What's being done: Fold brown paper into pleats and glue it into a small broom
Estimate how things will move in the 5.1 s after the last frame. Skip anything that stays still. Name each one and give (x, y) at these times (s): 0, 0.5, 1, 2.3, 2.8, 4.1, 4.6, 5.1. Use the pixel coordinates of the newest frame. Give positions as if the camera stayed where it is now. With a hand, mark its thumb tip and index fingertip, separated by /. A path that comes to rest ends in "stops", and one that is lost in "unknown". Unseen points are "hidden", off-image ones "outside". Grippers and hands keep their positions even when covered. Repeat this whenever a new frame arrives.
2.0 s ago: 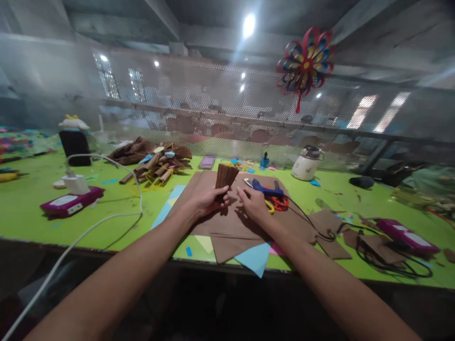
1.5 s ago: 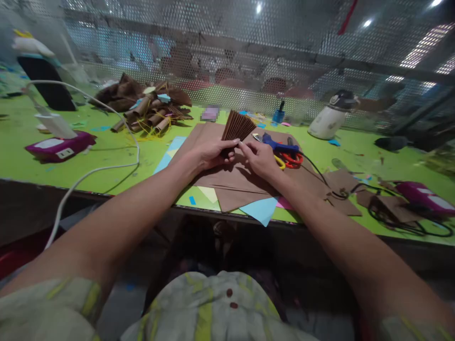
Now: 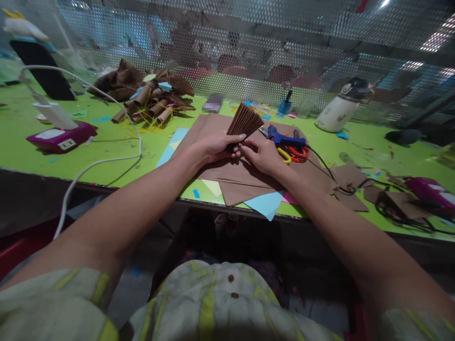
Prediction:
pleated brown paper: (243, 124) (244, 123) (240, 121) (236, 118) (231, 122) (216, 128) (201, 91) (198, 81)
yellow string: hidden hidden hidden hidden hidden hidden (216, 123) (232, 103)
left hand: (246, 138)/(246, 142) (247, 141)/(247, 143) (244, 138)/(241, 144) (244, 123)/(246, 128) (236, 124)/(234, 138) (228, 132)/(223, 136) (219, 98)/(218, 110) (216, 100)/(211, 101)
right hand: (243, 147)/(239, 149) (242, 150)/(237, 153) (241, 149)/(235, 153) (241, 112)/(239, 125) (252, 109)/(253, 120) (247, 54)/(250, 67) (210, 98)/(224, 114) (316, 95)/(315, 109)

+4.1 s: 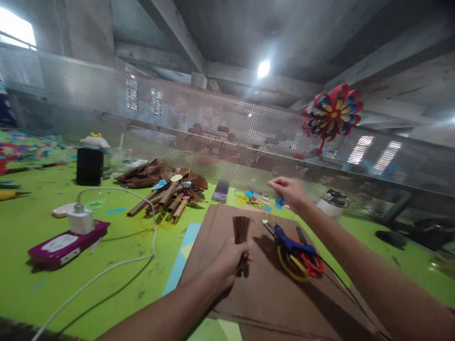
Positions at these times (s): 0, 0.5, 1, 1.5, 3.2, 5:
pleated brown paper: (241, 235) (239, 215) (237, 207) (252, 209) (256, 219) (265, 242)
yellow string: hidden (253, 248) (262, 224) (265, 248) (250, 266) (257, 270)
left hand: (255, 243)/(247, 244) (257, 227)/(252, 230) (253, 224)/(245, 220) (261, 225)/(259, 221) (268, 242)/(265, 240) (263, 234)/(273, 250)
right hand: (268, 183)/(269, 187) (250, 227)/(260, 238) (333, 226)/(333, 232) (279, 242)/(286, 253) unknown

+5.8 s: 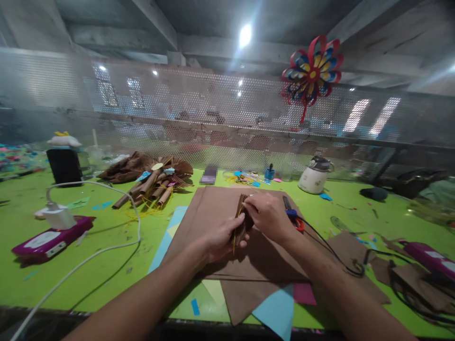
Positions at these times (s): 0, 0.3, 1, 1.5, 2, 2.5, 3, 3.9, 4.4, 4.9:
pleated brown paper: (242, 216) (247, 221) (254, 222) (246, 214) (256, 222) (257, 224) (263, 230) (220, 195) (217, 198) (218, 198)
yellow string: (235, 237) (239, 228) (270, 222) (261, 202) (264, 201) (262, 202) (260, 208) (222, 220) (217, 231) (219, 227)
left hand: (245, 217)/(250, 224) (248, 219)/(253, 229) (251, 221)/(257, 232) (242, 214)/(248, 230) (250, 223)/(257, 237) (251, 223)/(257, 237) (255, 229)/(261, 243) (216, 196)/(226, 201) (214, 196)/(223, 200) unknown
right hand: (247, 204)/(248, 212) (249, 202)/(249, 206) (260, 196)/(259, 197) (286, 189)/(278, 184) (282, 179)/(278, 174) (274, 184)/(272, 182) (280, 180)/(277, 176) (236, 220)/(233, 214) (216, 252)/(217, 266) (220, 248)/(221, 263)

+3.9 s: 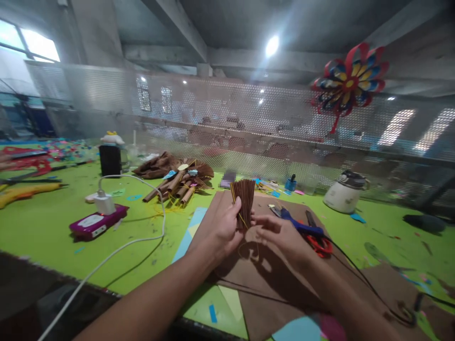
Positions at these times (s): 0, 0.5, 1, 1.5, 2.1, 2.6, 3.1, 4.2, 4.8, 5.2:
pleated brown paper: (243, 199) (240, 202) (241, 202) (242, 202) (273, 216) (269, 214) (254, 203) (248, 207) (267, 224) (266, 224)
yellow string: (244, 224) (238, 236) (241, 232) (240, 243) (270, 263) (268, 260) (261, 255) (234, 257) (258, 279) (260, 276)
right hand: (259, 227)/(255, 221) (236, 257)/(236, 271) (242, 254)/(241, 269) (251, 266)/(257, 283) (282, 213)/(277, 191) (275, 216)/(282, 231) (260, 229)/(260, 243) (244, 277)/(243, 281) (270, 214)/(268, 209) (273, 213)/(268, 207)

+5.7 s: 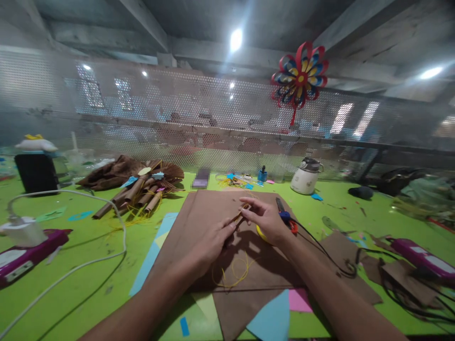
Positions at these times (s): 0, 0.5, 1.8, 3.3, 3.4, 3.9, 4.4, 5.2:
pleated brown paper: (237, 219) (239, 221) (218, 208) stops
yellow string: (232, 278) (232, 277) (227, 268) stops
blue glue gun: (284, 216) (284, 216) (284, 216) (262, 208) stops
left hand: (239, 224)/(241, 228) (243, 228)/(243, 232) (222, 213)/(225, 218) (218, 211)/(223, 216) (218, 212)/(223, 215) (220, 212)/(224, 216) stops
right hand: (242, 214)/(238, 201) (244, 212)/(243, 208) (256, 190)/(260, 196) (263, 215)/(266, 213) stops

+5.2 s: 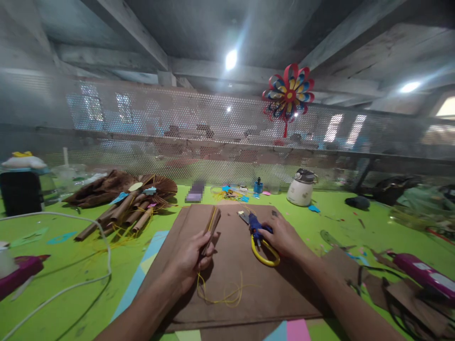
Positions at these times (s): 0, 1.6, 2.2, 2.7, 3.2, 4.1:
blue glue gun: (257, 226) (258, 228) (258, 229) (257, 231) (262, 219) (268, 204)
right hand: (259, 229)/(261, 230) (256, 241)/(258, 225) (261, 243)/(256, 226) (262, 249)/(256, 225) unknown

